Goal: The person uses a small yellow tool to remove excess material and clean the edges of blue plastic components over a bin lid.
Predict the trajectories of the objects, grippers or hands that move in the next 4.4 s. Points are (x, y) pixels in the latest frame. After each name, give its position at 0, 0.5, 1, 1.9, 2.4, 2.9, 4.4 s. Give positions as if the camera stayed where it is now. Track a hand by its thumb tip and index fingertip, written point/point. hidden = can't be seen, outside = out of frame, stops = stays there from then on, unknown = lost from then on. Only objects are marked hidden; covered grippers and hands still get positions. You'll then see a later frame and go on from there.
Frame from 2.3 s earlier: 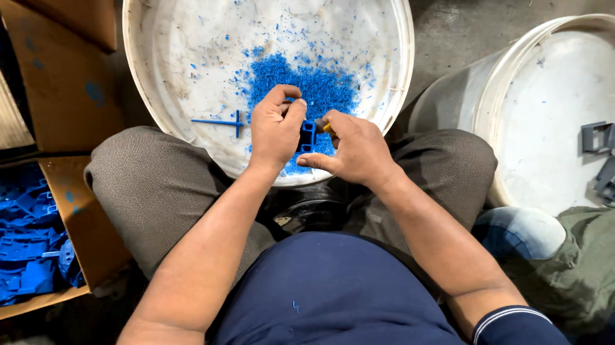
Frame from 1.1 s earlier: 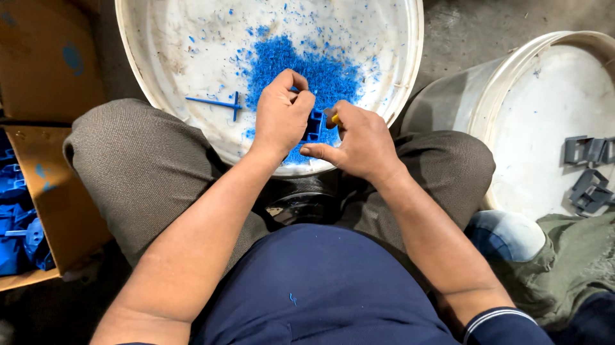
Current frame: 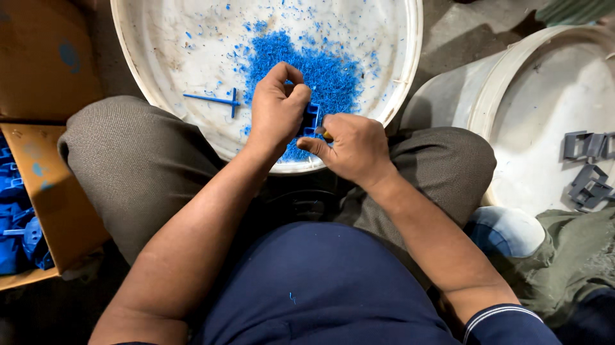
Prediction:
blue plastic component: (310, 120) (311, 107) (313, 114) (314, 116) (315, 115) (315, 114) (307, 115)
small yellow trimming knife: (326, 134) (342, 111) (344, 105) (341, 107) (341, 107) (341, 107) (335, 108)
left hand: (304, 89)/(302, 87) (301, 75)/(307, 84) (309, 78)/(306, 103) (315, 80)/(309, 102) (316, 80)/(309, 103) (316, 80)/(310, 103) (310, 79)/(300, 106)
right hand: (297, 147)/(337, 141) (319, 121)/(331, 120) (311, 134)/(338, 113) (307, 136)/(343, 119) (307, 135)/(341, 118) (306, 136)/(342, 117) (300, 134)/(332, 118)

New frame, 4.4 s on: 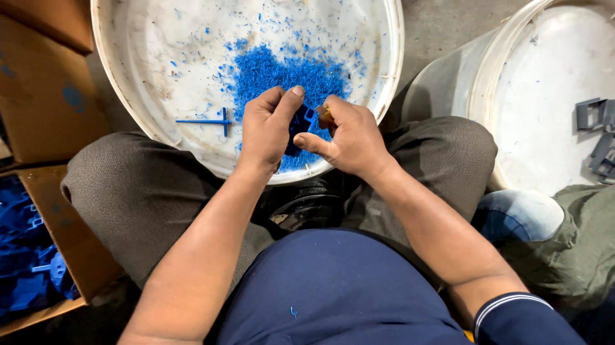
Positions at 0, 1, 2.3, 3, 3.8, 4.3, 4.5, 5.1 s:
blue plastic component: (302, 125) (298, 120) (302, 108) (304, 108) (293, 121) (296, 127) stops
small yellow trimming knife: (327, 115) (317, 118) (322, 118) (322, 121) (319, 110) (315, 118) stops
left hand: (300, 90)/(294, 117) (280, 84)/(285, 112) (294, 111)/(286, 102) (297, 110)/(287, 104) (285, 85)/(288, 108) (292, 87)/(293, 111) (293, 87)/(294, 111) (295, 88)/(290, 114)
right hand: (294, 145)/(326, 124) (291, 142)/(318, 119) (292, 136)/(319, 125) (294, 133)/(324, 131) (288, 156)/(319, 119) (287, 169)/(316, 124) (286, 167)/(316, 124) (284, 164)/(319, 125)

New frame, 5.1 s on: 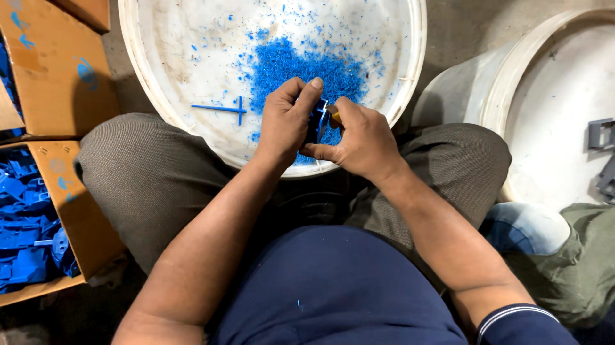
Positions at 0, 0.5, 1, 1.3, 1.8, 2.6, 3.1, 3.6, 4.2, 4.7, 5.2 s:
blue plastic component: (318, 121) (318, 120) (317, 119) (316, 121) (318, 118) (320, 125) (322, 123) (318, 114) (316, 103) (318, 102) (328, 121)
small yellow trimming knife: (335, 115) (334, 115) (328, 123) (332, 119) (335, 119) (334, 130) (338, 122) (331, 132) (341, 114) (339, 120) (353, 93)
left hand: (318, 82)/(311, 108) (318, 81)/(311, 108) (317, 81)/(310, 107) (316, 82)/(310, 108) (316, 80)/(312, 106) (319, 88)/(319, 109) (320, 86)/(319, 100) (311, 75)/(311, 100) (292, 74)/(296, 76) (295, 76)/(300, 74) (325, 80)/(322, 97)
right hand: (301, 157)/(338, 121) (300, 156)/(337, 121) (298, 154)/(334, 129) (297, 155)/(335, 126) (298, 154)/(335, 127) (307, 154)/(336, 134) (312, 151)/(341, 127) (303, 148)/(341, 138) (316, 127)/(342, 124) (317, 122)/(341, 133) (357, 90)/(357, 95)

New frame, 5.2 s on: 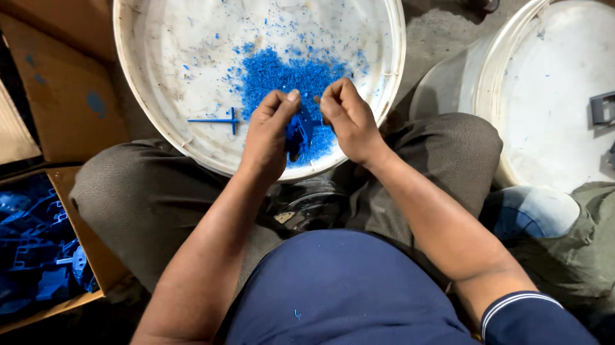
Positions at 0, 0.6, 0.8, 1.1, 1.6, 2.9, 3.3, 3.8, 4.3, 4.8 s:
blue plastic component: (299, 132) (295, 133) (284, 127) (285, 125) (289, 126) (290, 126) (275, 143) (282, 126) (244, 112) (279, 115)
small yellow trimming knife: (321, 102) (308, 115) (301, 138) (317, 129) (312, 129) (310, 132) (297, 140) (312, 128) (330, 114) (309, 116)
left hand: (290, 93)/(291, 109) (290, 93)/(289, 111) (276, 87)/(274, 109) (272, 86)/(275, 107) (276, 86)/(279, 105) (279, 85)/(280, 106) (263, 105)/(268, 125) (267, 98)/(266, 114) (232, 83)/(228, 96) (271, 82)/(264, 96)
right hand: (324, 99)/(326, 103) (312, 114)/(320, 116) (302, 139)/(312, 137) (291, 153)/(309, 126) (285, 152)/(313, 133) (285, 151)/(314, 136) (280, 162)/(300, 140) (283, 152)/(301, 137) (307, 134)/(315, 114) (279, 148)/(304, 117)

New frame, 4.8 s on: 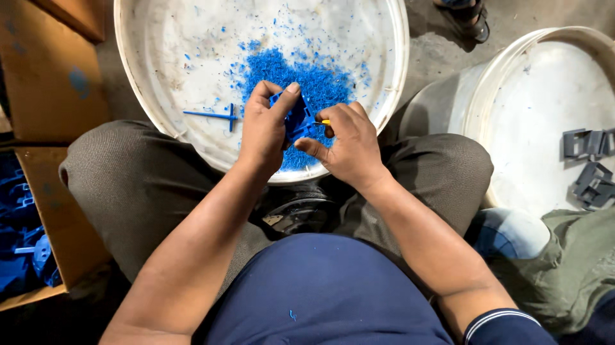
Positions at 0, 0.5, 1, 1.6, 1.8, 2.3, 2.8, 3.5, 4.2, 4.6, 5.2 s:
blue plastic component: (296, 117) (302, 124) (304, 121) (305, 133) (307, 135) (307, 135) (307, 134) (303, 131) (306, 133) (308, 131) (304, 122)
small yellow trimming knife: (326, 122) (323, 138) (327, 127) (325, 122) (321, 125) (321, 124) (322, 126) (315, 137) (317, 135) (317, 137) (332, 128)
left hand: (294, 85)/(284, 97) (306, 97)/(290, 109) (304, 91)/(304, 84) (298, 88)/(300, 89) (302, 91)/(302, 91) (303, 92)/(299, 93) (305, 93)/(299, 93) (306, 90)/(301, 91) (308, 92)/(304, 93) (307, 91)/(302, 92) (295, 89)/(297, 91)
right hand: (294, 149)/(320, 122) (296, 155)/(331, 141) (299, 147)/(324, 130) (295, 158)/(316, 123) (289, 164)/(318, 127) (288, 163)/(321, 130) (290, 161)/(323, 131) (289, 153)/(319, 143) (288, 154)/(323, 141) (288, 153)/(326, 146) (308, 132)/(330, 134)

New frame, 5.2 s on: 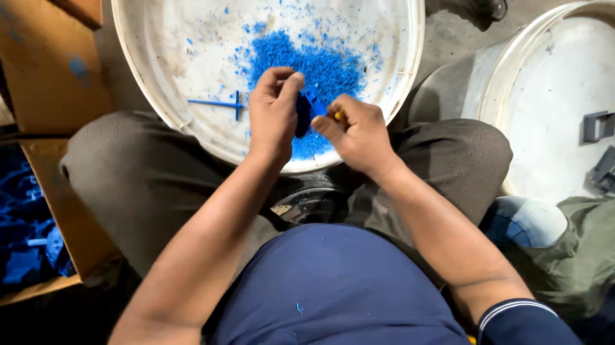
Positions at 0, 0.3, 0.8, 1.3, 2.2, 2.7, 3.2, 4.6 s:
blue plastic component: (308, 109) (310, 113) (311, 122) (314, 119) (314, 117) (311, 102) (317, 93) (303, 121)
small yellow trimming knife: (338, 115) (342, 107) (334, 107) (328, 112) (328, 122) (337, 109) (335, 114) (320, 119)
left hand: (299, 73)/(301, 76) (299, 72)/(305, 102) (309, 81)/(308, 107) (313, 78)/(313, 107) (313, 80)/(309, 111) (300, 84)/(299, 92) (306, 101)/(304, 96) (296, 71)/(295, 103)
right hand: (313, 120)/(336, 122) (317, 118)/(334, 108) (303, 146)/(336, 112) (297, 153)/(333, 117) (303, 139)/(332, 129) (308, 125)/(335, 117) (309, 125)/(335, 120) (322, 117)/(319, 113)

